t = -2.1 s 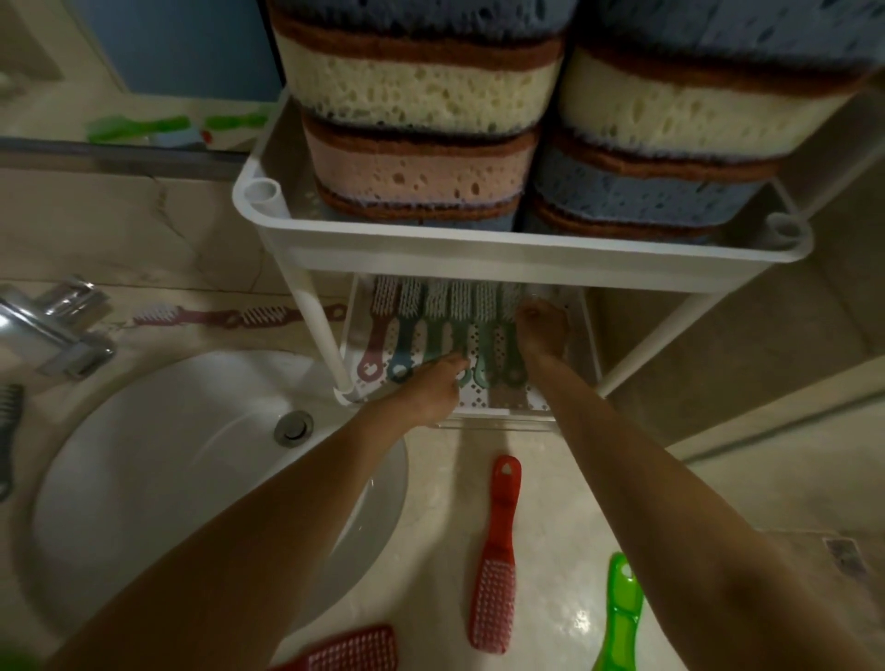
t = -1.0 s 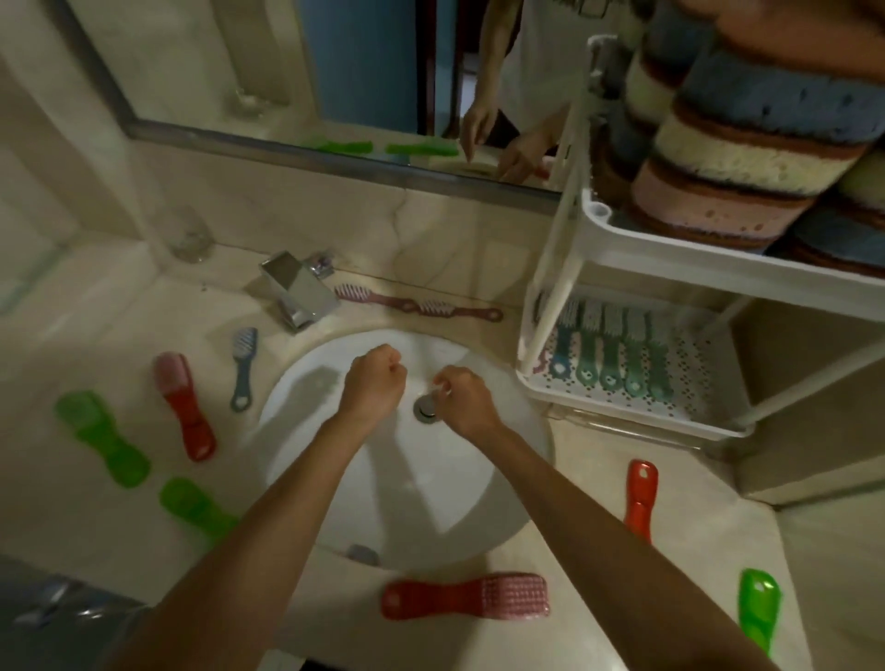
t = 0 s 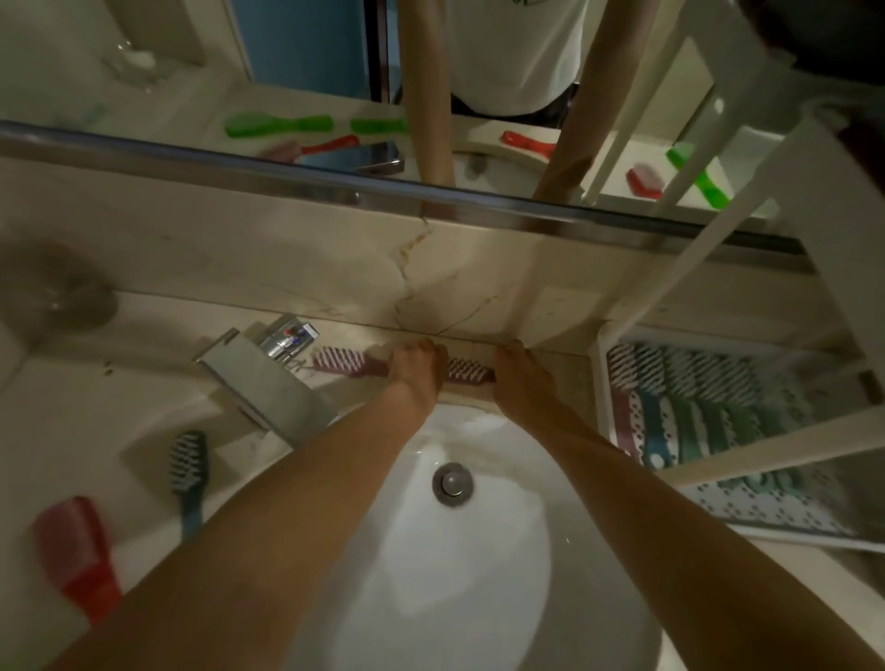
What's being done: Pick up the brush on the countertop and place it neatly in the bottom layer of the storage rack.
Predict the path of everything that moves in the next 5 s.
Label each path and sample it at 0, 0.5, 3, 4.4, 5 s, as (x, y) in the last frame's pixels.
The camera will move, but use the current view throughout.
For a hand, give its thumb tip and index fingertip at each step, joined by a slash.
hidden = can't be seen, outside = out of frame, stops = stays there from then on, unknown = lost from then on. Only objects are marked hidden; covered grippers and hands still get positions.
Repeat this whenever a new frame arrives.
small dusty-pink brush: (368, 365) (399, 332) (785, 444) outside outside
small dusty-pink brush: (487, 374) (502, 380) (800, 408) (777, 411) (777, 411)
left hand: (419, 368)/(429, 342) (449, 367)/(438, 385) (715, 412)/(702, 388) (764, 477)/(739, 477) (767, 483)/(743, 468)
right hand: (499, 375)/(498, 353) (504, 407)/(513, 395) (857, 420)/(858, 407) (854, 424)/(837, 419) (840, 447)/(858, 426)

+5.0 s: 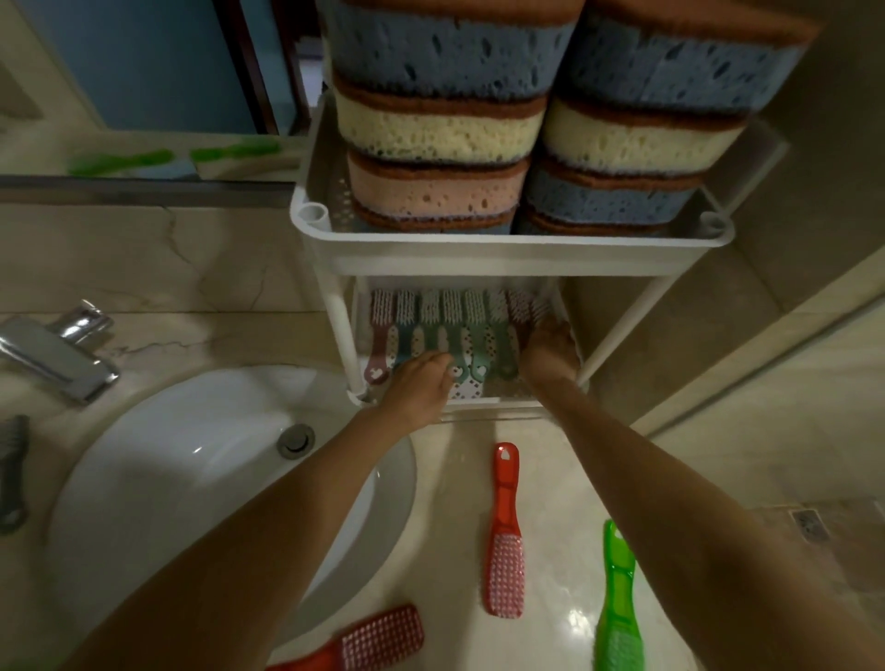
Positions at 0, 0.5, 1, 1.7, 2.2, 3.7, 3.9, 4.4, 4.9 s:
small dark blue brush: (11, 470) (11, 470) (11, 470) outside outside outside outside (135, 429) (421, 411)
small mint-green brush: hidden hidden outside outside outside outside outside outside (300, 420)
left hand: (448, 362)/(451, 360) (276, 444)/(293, 442) outside outside outside outside outside (45, 430)/(50, 447) (293, 433)/(307, 428)
right hand: (528, 336)/(550, 321) (357, 438)/(347, 429) (0, 568)/(20, 544) outside outside outside outside (137, 454)/(152, 449) (437, 439)/(441, 427)

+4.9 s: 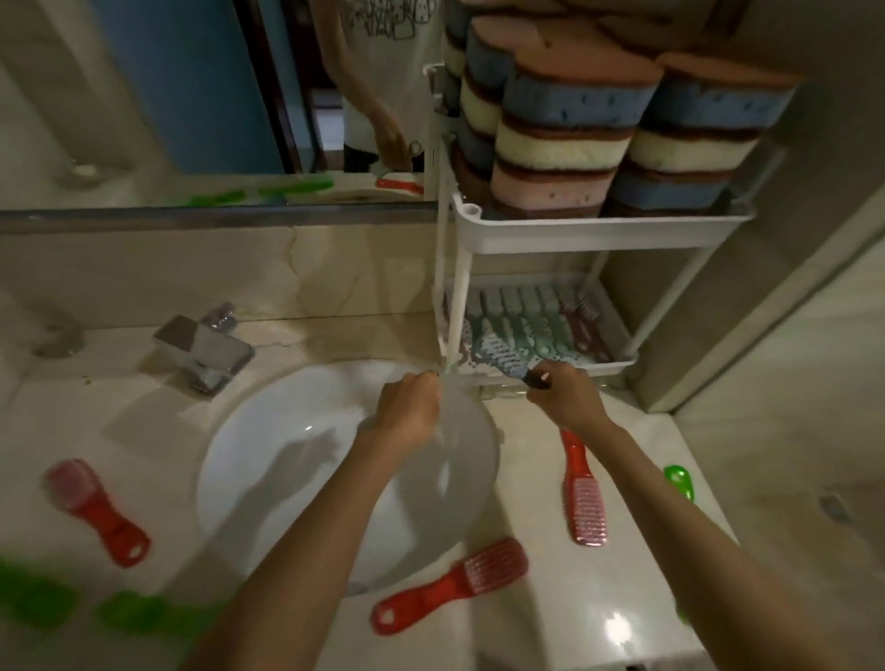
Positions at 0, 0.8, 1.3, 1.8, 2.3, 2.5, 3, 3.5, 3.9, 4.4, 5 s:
small dark blue brush: (519, 369) (492, 365) stops
small mint-green brush: (441, 371) (469, 357) (514, 365) (550, 324) (562, 348) (563, 352) (571, 352) (587, 355) stops
large red brush: (581, 484) (581, 484) (581, 484) (581, 484) (581, 484) (581, 484) (581, 484) (581, 484) (581, 484) (584, 506) (557, 417)
large red brush: (451, 585) (451, 585) (451, 585) (451, 585) (451, 585) (451, 585) (451, 585) (451, 585) (451, 585) (457, 581) (424, 458)
left hand: (423, 390)/(428, 390) (451, 373)/(448, 356) (516, 352)/(515, 349) (526, 315)/(527, 311) (518, 344)/(520, 340) (517, 358)/(521, 364) (514, 360)/(523, 361) (516, 362)/(528, 349) (496, 446)/(501, 448) (492, 584)/(485, 533) (455, 443)/(423, 415)
right hand: (533, 392)/(532, 385) (508, 354)/(494, 357) (520, 375)/(501, 358) (576, 340)/(565, 326) (600, 344)/(574, 305) (594, 348)/(571, 315) (583, 351)/(573, 353) (590, 349)/(578, 334) (602, 485)/(564, 455) (575, 513)/(555, 479) (549, 430)/(541, 396)

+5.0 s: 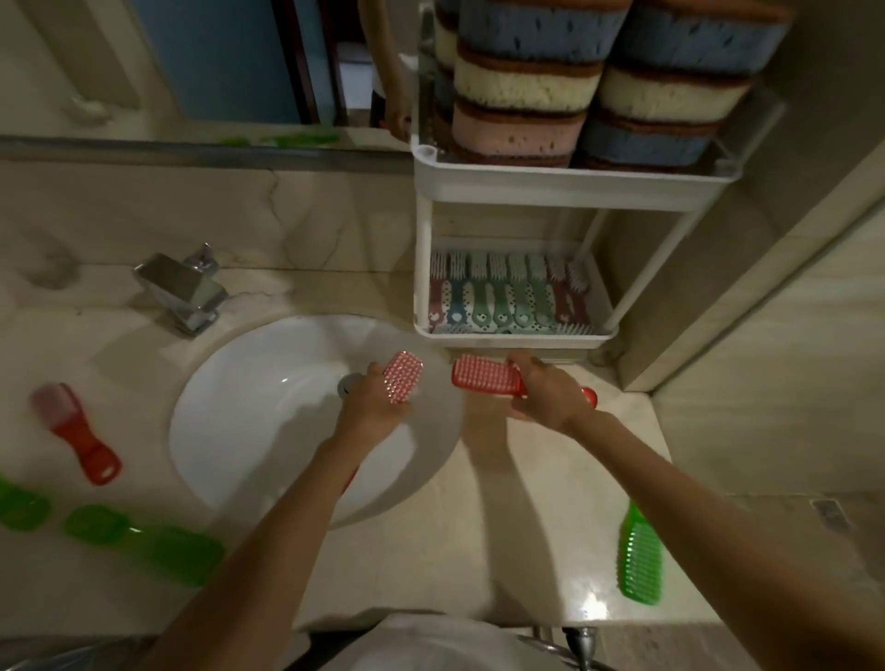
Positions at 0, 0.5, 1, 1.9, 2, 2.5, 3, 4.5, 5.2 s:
large red brush: (520, 383) (488, 301) (483, 313) (469, 310) stops
large red brush: (379, 410) (366, 377) (371, 377) (467, 345) (476, 334) (531, 309) (525, 323) (520, 321) (553, 313)
left hand: (412, 398)/(385, 369) (397, 363)/(381, 353) (400, 370)/(387, 354) (513, 349)/(504, 320) (520, 344)/(513, 309) (515, 293)/(512, 308) (502, 296)/(508, 304) (491, 302)/(499, 303) (538, 442)/(550, 441)
right hand: (510, 395)/(508, 361) (473, 314)/(465, 289) (473, 315)/(460, 299) (518, 356)/(505, 313) (521, 343)/(518, 315) (565, 305)/(560, 287) (566, 306)/(564, 280) (567, 299)/(563, 285) (629, 508)/(656, 488)

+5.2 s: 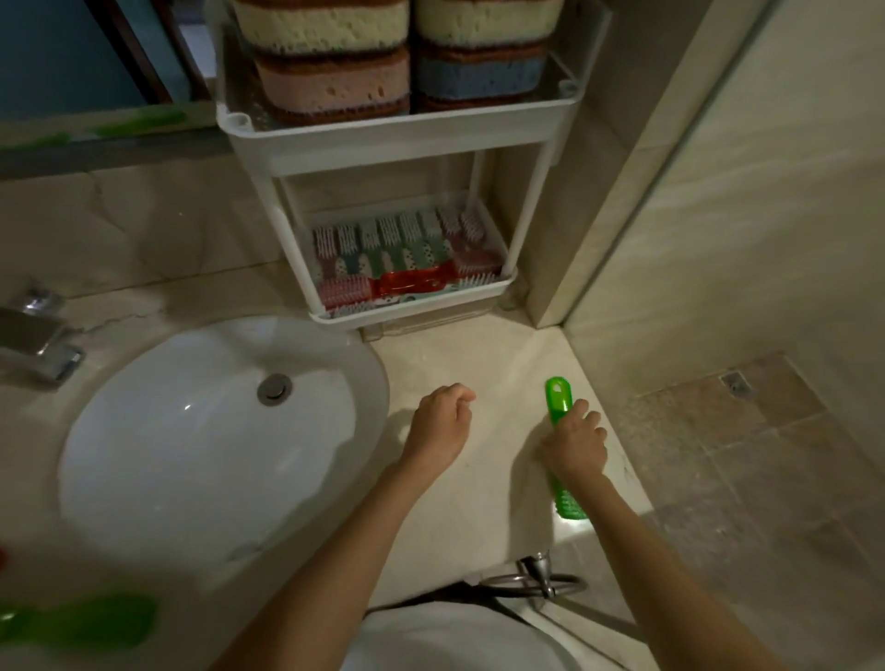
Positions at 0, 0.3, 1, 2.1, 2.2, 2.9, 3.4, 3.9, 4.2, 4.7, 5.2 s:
large bright green brush: (564, 448) (518, 442) (235, 520) (352, 355) (385, 323) (372, 234) (361, 242) (360, 245) (360, 243) (370, 239) (383, 197)
large bright green brush: (62, 623) (62, 623) (72, 619) (250, 378) (264, 364) (320, 342) (324, 342) (337, 333) (345, 324) (357, 319) (384, 288)
left hand: (457, 401)/(471, 396) (404, 417)/(414, 408) (57, 668)/(66, 598) (232, 400)/(231, 385) (253, 380)/(251, 366) (316, 337)/(321, 335) (323, 339)/(328, 336) (330, 332)/(341, 331) (350, 317)/(354, 313) (364, 315)/(363, 301) (391, 284)/(388, 275)
right hand: (556, 437)/(577, 412) (495, 419)/(505, 406) (211, 505)/(203, 487) (390, 338)/(372, 317) (426, 309)/(410, 289) (396, 238)/(389, 228) (373, 251)/(375, 256) (380, 262)/(369, 254) (423, 260)/(402, 256) (445, 263)/(430, 243) (429, 243)/(422, 232)

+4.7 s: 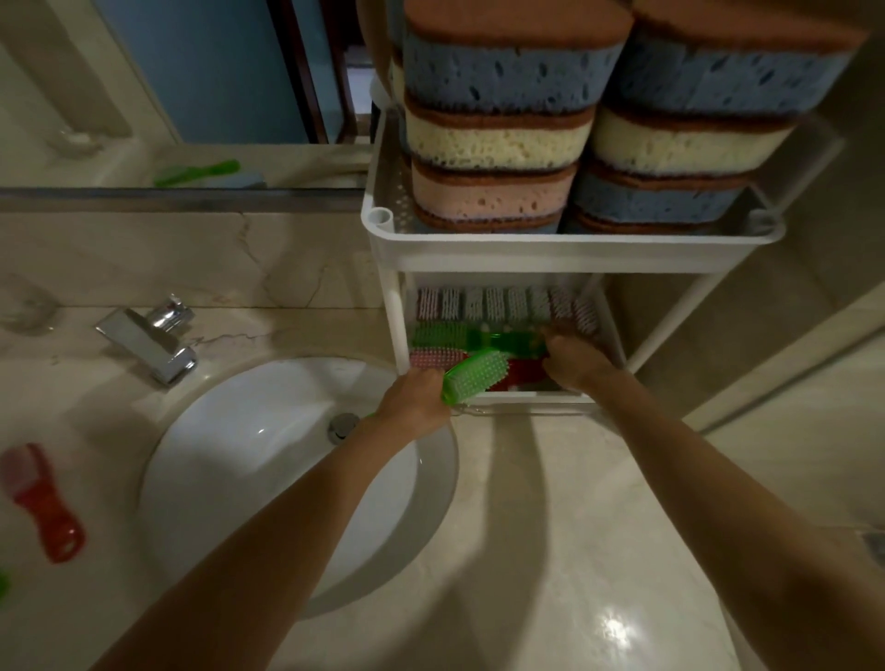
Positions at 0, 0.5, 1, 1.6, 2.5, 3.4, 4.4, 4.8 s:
large bright green brush: (481, 339) (512, 314) stops
large bright green brush: (442, 393) (479, 369) (507, 351) (528, 323) (530, 332) (534, 335) (540, 332) (541, 332)
left hand: (452, 398)/(454, 379) (488, 373)/(487, 363) (527, 345)/(523, 340) (482, 311)/(482, 301) (480, 331)/(486, 326) (488, 343)/(494, 320) (520, 357)/(525, 339) (565, 370)/(552, 348)
right hand: (548, 354)/(536, 328) (537, 334)/(532, 319) (548, 345)/(528, 309) (565, 334)/(559, 299) (566, 316)/(553, 311) (572, 323)/(559, 319) stops

